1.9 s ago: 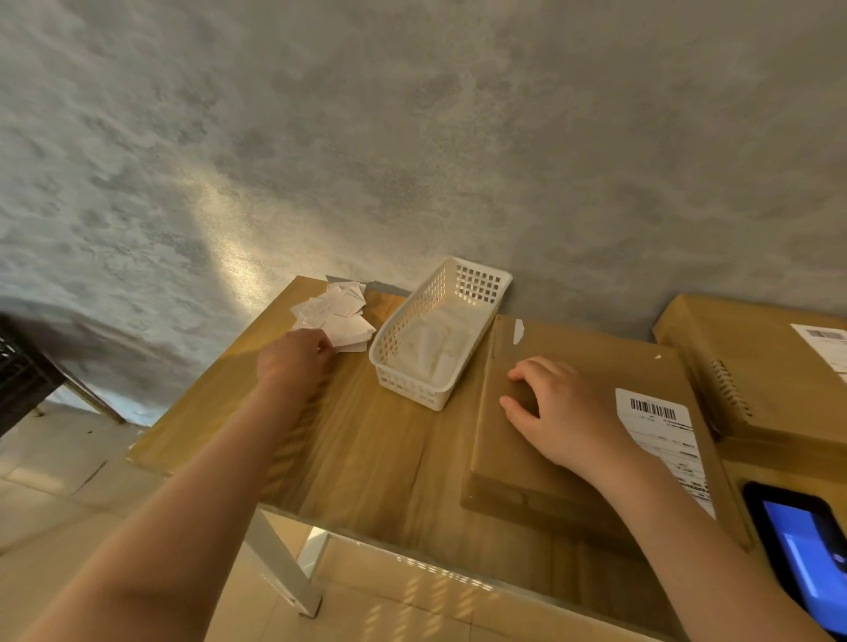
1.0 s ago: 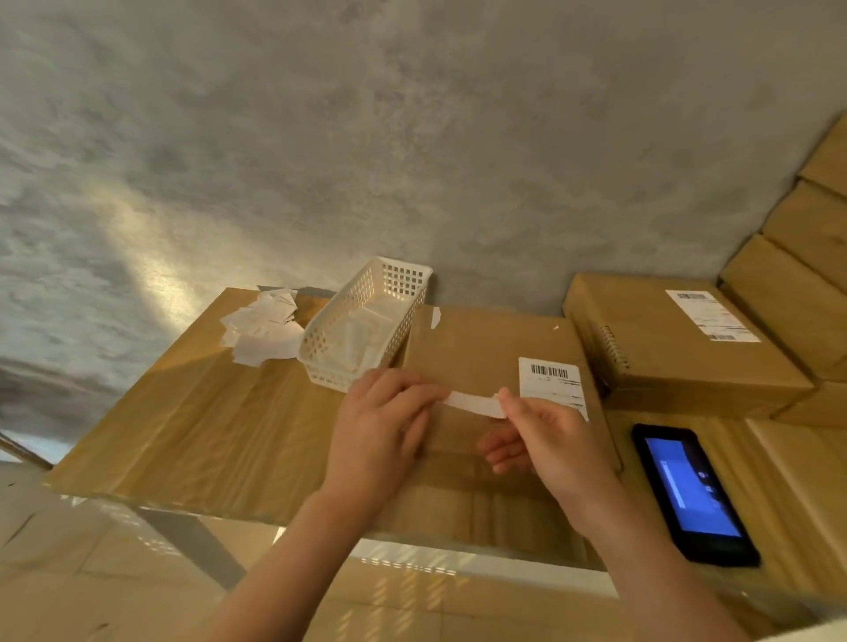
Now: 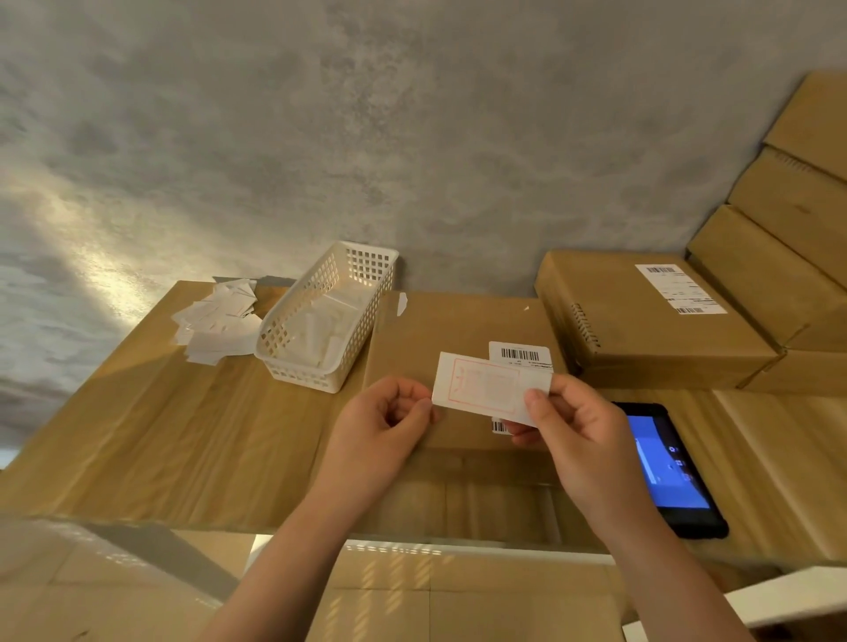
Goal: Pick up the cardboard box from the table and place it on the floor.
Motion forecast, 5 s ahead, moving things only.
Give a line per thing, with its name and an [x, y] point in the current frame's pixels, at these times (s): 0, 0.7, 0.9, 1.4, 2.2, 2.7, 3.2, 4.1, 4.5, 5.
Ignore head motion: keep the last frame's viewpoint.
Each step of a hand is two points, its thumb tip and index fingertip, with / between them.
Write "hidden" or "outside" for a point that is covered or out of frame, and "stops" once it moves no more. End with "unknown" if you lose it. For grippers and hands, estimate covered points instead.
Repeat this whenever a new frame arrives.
white sticker label with red stamp: [491, 388] [496, 389] [498, 390] [499, 393] [455, 372] [444, 362] [440, 360] stops
left hand: [426, 402]/[436, 406] [433, 406]/[442, 412] [434, 408]/[443, 414] [439, 412]/[447, 417] [463, 396]/[472, 395] [460, 398]/[470, 402] [451, 391]/[457, 395] [447, 396]/[452, 397] stops
right hand: [529, 398]/[517, 377] [536, 401]/[526, 375] [537, 401]/[527, 375] [532, 398]/[526, 378] [474, 402]/[476, 398] [475, 400]/[473, 393] [465, 396]/[458, 387] stops

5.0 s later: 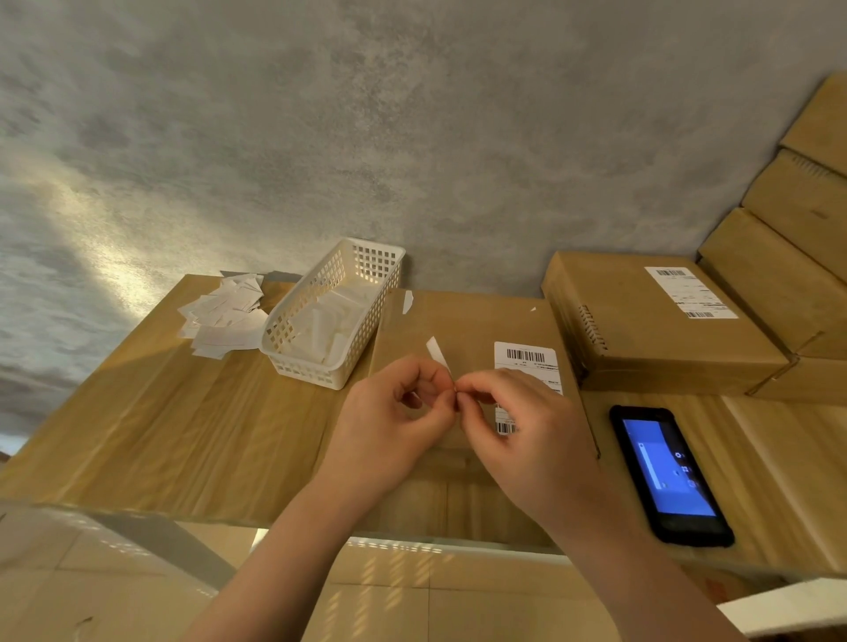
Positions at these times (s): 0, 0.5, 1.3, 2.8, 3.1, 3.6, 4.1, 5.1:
white sticker label with red stamp: [439, 356] [439, 352] [447, 360] [441, 336] [449, 340] [458, 350] [463, 355] [498, 338]
left hand: [453, 399]/[455, 398] [450, 397]/[457, 393] [453, 394]/[456, 392] [414, 365]/[414, 361] [405, 367]/[412, 364] [413, 374]/[424, 375] [420, 379]/[431, 378] [461, 369]/[467, 363]
right hand: [466, 395]/[457, 389] [463, 391]/[458, 388] [464, 384]/[458, 387] [480, 345]/[469, 358] [505, 359]/[486, 378] [524, 365]/[506, 377] [526, 363]/[509, 378] [469, 370]/[463, 377]

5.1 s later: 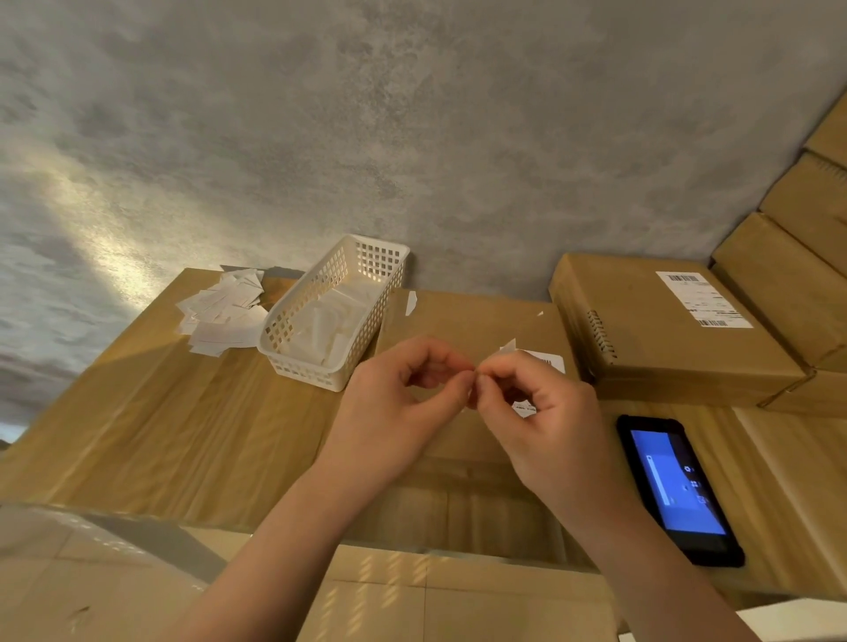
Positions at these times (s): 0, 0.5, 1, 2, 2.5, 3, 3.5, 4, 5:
white sticker label with red stamp: [507, 348] [447, 385] [447, 352] [233, 323] [255, 357] [339, 341] [422, 399] [439, 419] [437, 421]
translucent label backing paper: hidden hidden hidden [364, 271] [329, 281] hidden hidden hidden hidden
left hand: [467, 379]/[473, 374] [420, 357]/[428, 365] [430, 369]/[430, 366] [210, 321]/[222, 323] [234, 348]/[245, 352] [334, 353]/[340, 355] [375, 372]/[379, 368] [396, 395]/[400, 390] [359, 410]/[366, 386]
right hand: [476, 381]/[468, 389] [462, 368]/[447, 378] [434, 371]/[423, 380] [377, 247]/[371, 257] [324, 264]/[343, 281] [353, 318]/[354, 338] [464, 382]/[459, 402] [470, 402]/[478, 418] [602, 408]/[601, 394]

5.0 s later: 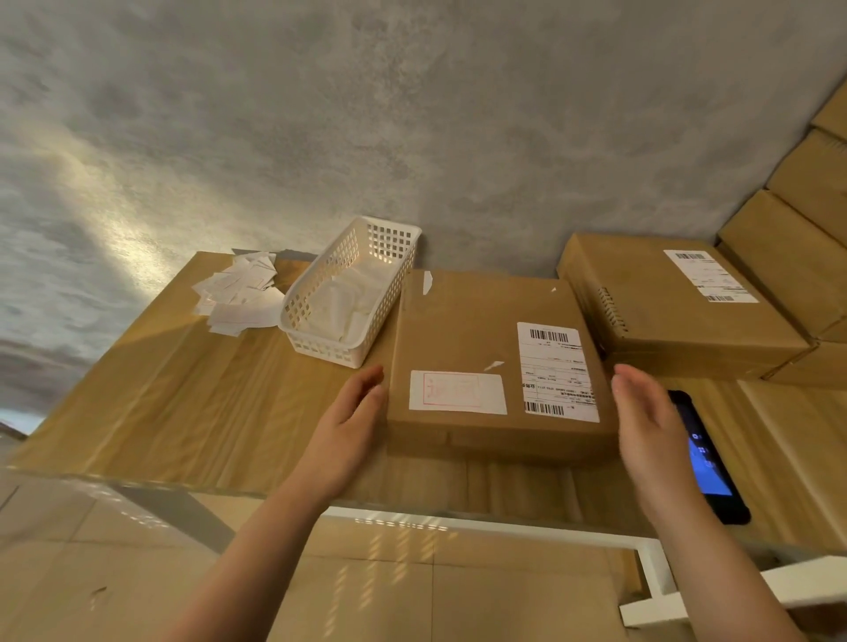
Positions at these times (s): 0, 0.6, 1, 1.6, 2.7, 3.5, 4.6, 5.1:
white sticker label with red stamp: [457, 392] [444, 432] [308, 545] outside outside outside outside outside
cardboard box with tape scraps: [496, 360] [497, 359] [355, 402] outside outside outside outside outside
left hand: [382, 382]/[387, 360] [364, 396]/[393, 394] [177, 496]/[256, 491] outside outside outside outside outside
right hand: [615, 376]/[613, 365] [634, 382]/[595, 376] [517, 374]/[449, 409] outside outside outside outside outside

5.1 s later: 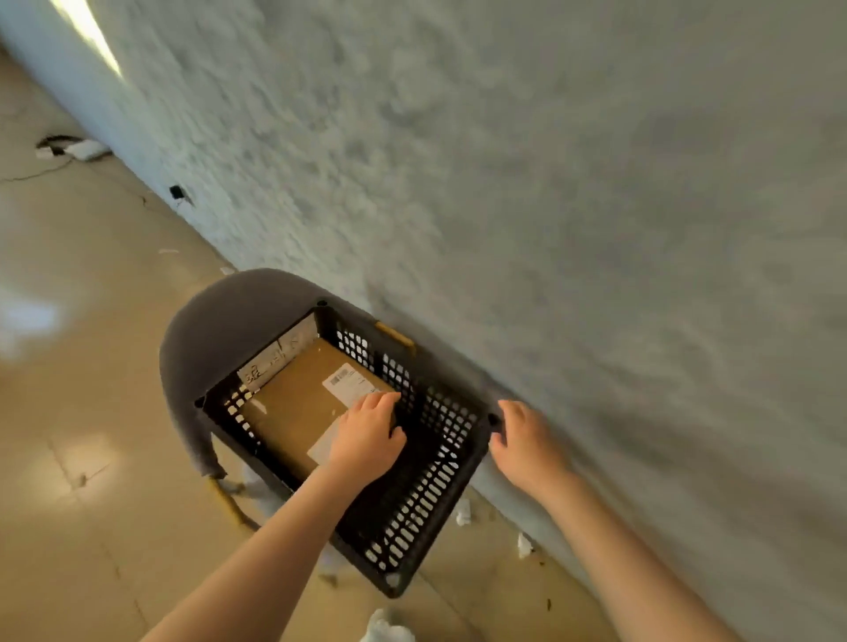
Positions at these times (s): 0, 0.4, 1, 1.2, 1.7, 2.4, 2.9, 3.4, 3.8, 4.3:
left hand: [401, 424]/[398, 387] [721, 631]/[733, 572] unknown
right hand: [494, 430]/[502, 398] outside unknown

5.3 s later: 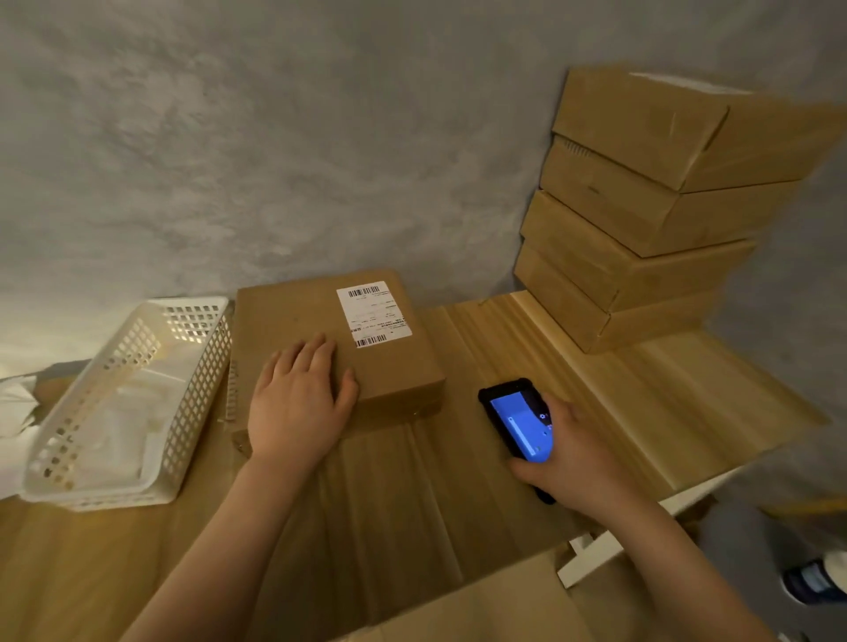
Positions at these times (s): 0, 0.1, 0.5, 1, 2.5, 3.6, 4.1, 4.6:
black handheld barcode scanner: [527, 430] [520, 405] [451, 330] [431, 319] [452, 324] [524, 450] [507, 447] [507, 447]
left hand: [349, 368]/[328, 346] [349, 369]/[328, 347] [347, 371]/[327, 346] [345, 374]/[327, 354] [345, 372]/[327, 348] [351, 370]/[329, 349] [314, 392]/[306, 364] outside
right hand: [506, 463]/[534, 390] [501, 439]/[523, 381] [431, 353]/[464, 299] [413, 339]/[444, 280] [435, 340]/[461, 283] [503, 479]/[545, 422] [458, 400]/[464, 358] [161, 399]/[165, 361]

